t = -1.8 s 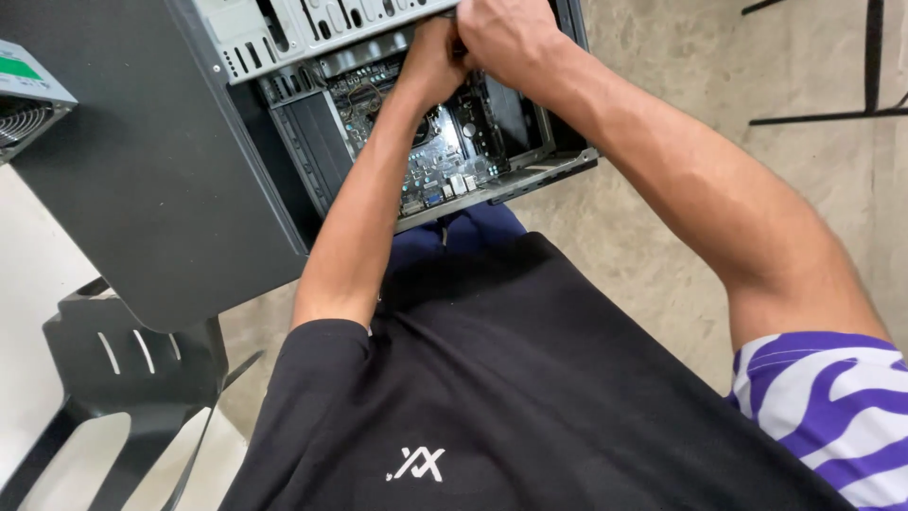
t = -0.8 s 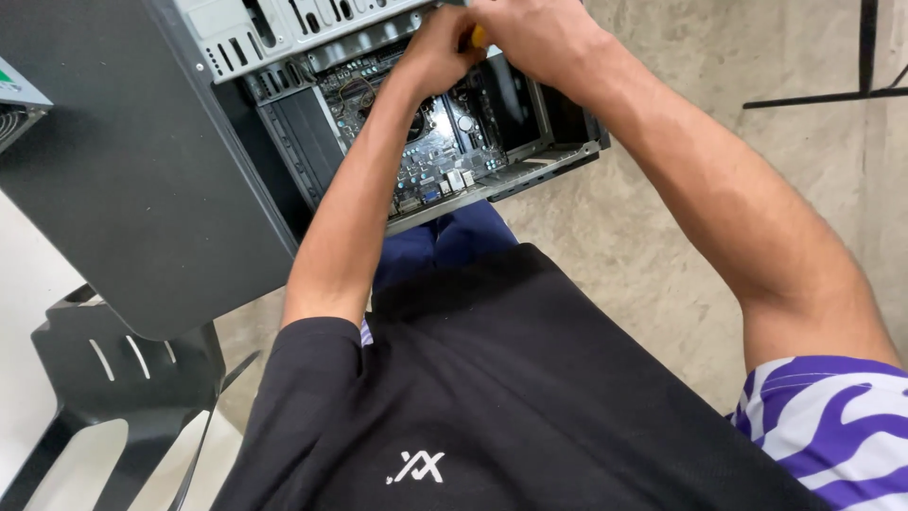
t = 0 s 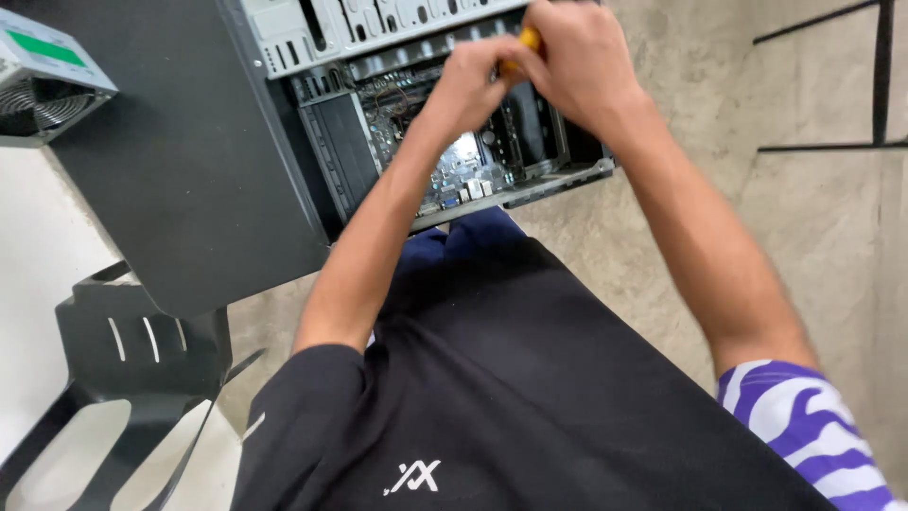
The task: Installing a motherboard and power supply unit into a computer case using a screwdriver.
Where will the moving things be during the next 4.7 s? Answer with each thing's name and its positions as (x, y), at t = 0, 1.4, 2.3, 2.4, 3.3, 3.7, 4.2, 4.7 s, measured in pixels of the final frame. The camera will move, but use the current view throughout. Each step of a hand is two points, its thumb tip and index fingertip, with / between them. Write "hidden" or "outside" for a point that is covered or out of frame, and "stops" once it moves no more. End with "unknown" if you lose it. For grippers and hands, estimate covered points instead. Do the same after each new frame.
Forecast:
yellow-handled screwdriver: (516, 57) (280, 149) (281, 157) stops
grey power supply unit with green label and cables: (45, 80) (45, 80) (45, 80) (45, 80) (69, 86) outside outside outside
left hand: (523, 73)/(535, 69) (292, 161)/(270, 144) outside outside (37, 132)/outside outside outside outside
right hand: (508, 45)/(542, 43) (577, 89)/(589, 36) (369, 137)/(370, 129) (376, 128)/(379, 125) (359, 136)/(358, 133) (339, 144)/(332, 144) (247, 430)/(132, 337) (353, 464)/(353, 444)

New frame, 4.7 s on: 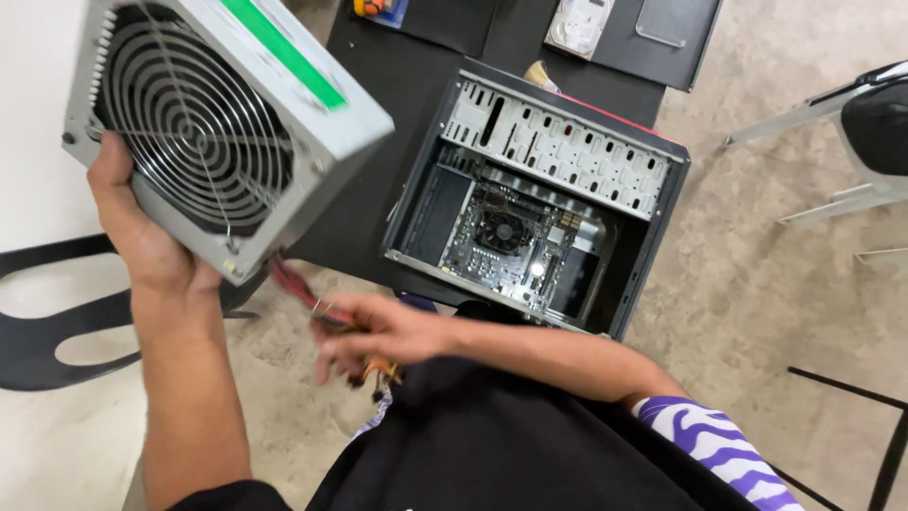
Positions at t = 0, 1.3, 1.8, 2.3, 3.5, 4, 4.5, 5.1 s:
grey power supply unit with green label and cables: (220, 128) (397, 165) (425, 165) (469, 194) (439, 211) (437, 204) (432, 206) (445, 196)
left hand: (111, 141)/(172, 102) (429, 232)/(339, 187) (446, 213)/(381, 174) (464, 231)/(449, 215) (451, 246)/(415, 177) (453, 243)/(421, 171) (447, 236)/(417, 173) (457, 220)/(438, 167)

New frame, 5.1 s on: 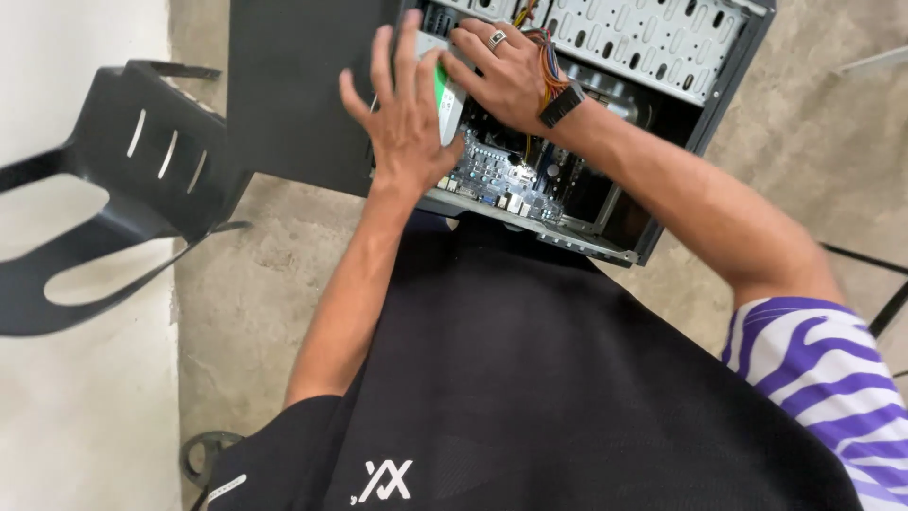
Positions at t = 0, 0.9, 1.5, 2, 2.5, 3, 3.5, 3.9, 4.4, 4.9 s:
grey power supply unit with green label and cables: (443, 94) (425, 95) (423, 91) (417, 123) (432, 109) (429, 111) (432, 107) (425, 106) (425, 117) (428, 133)
left hand: (459, 124)/(430, 53) (490, 47)/(529, 19) (507, 64)/(529, 33) (490, 62)/(478, 10) outside/(374, 3) outside outside outside outside (362, 188)/(362, 163)
right hand: (459, 62)/(448, 54) (510, 138)/(510, 104) (539, 110)/(519, 107) (487, 39)/(490, 56) outside outside (416, 179)/(417, 76) (400, 170)/(406, 78) (403, 178)/(403, 103) (420, 139)/(431, 94)

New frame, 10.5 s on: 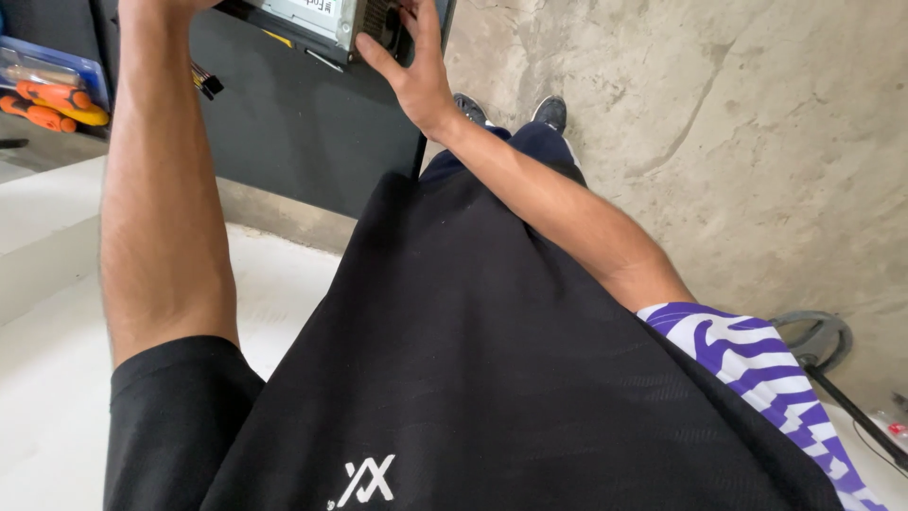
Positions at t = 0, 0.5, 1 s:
grey power supply unit with green label and cables: (324, 14) outside outside
right hand: (366, 42)/outside (362, 46)/outside (356, 16)/outside

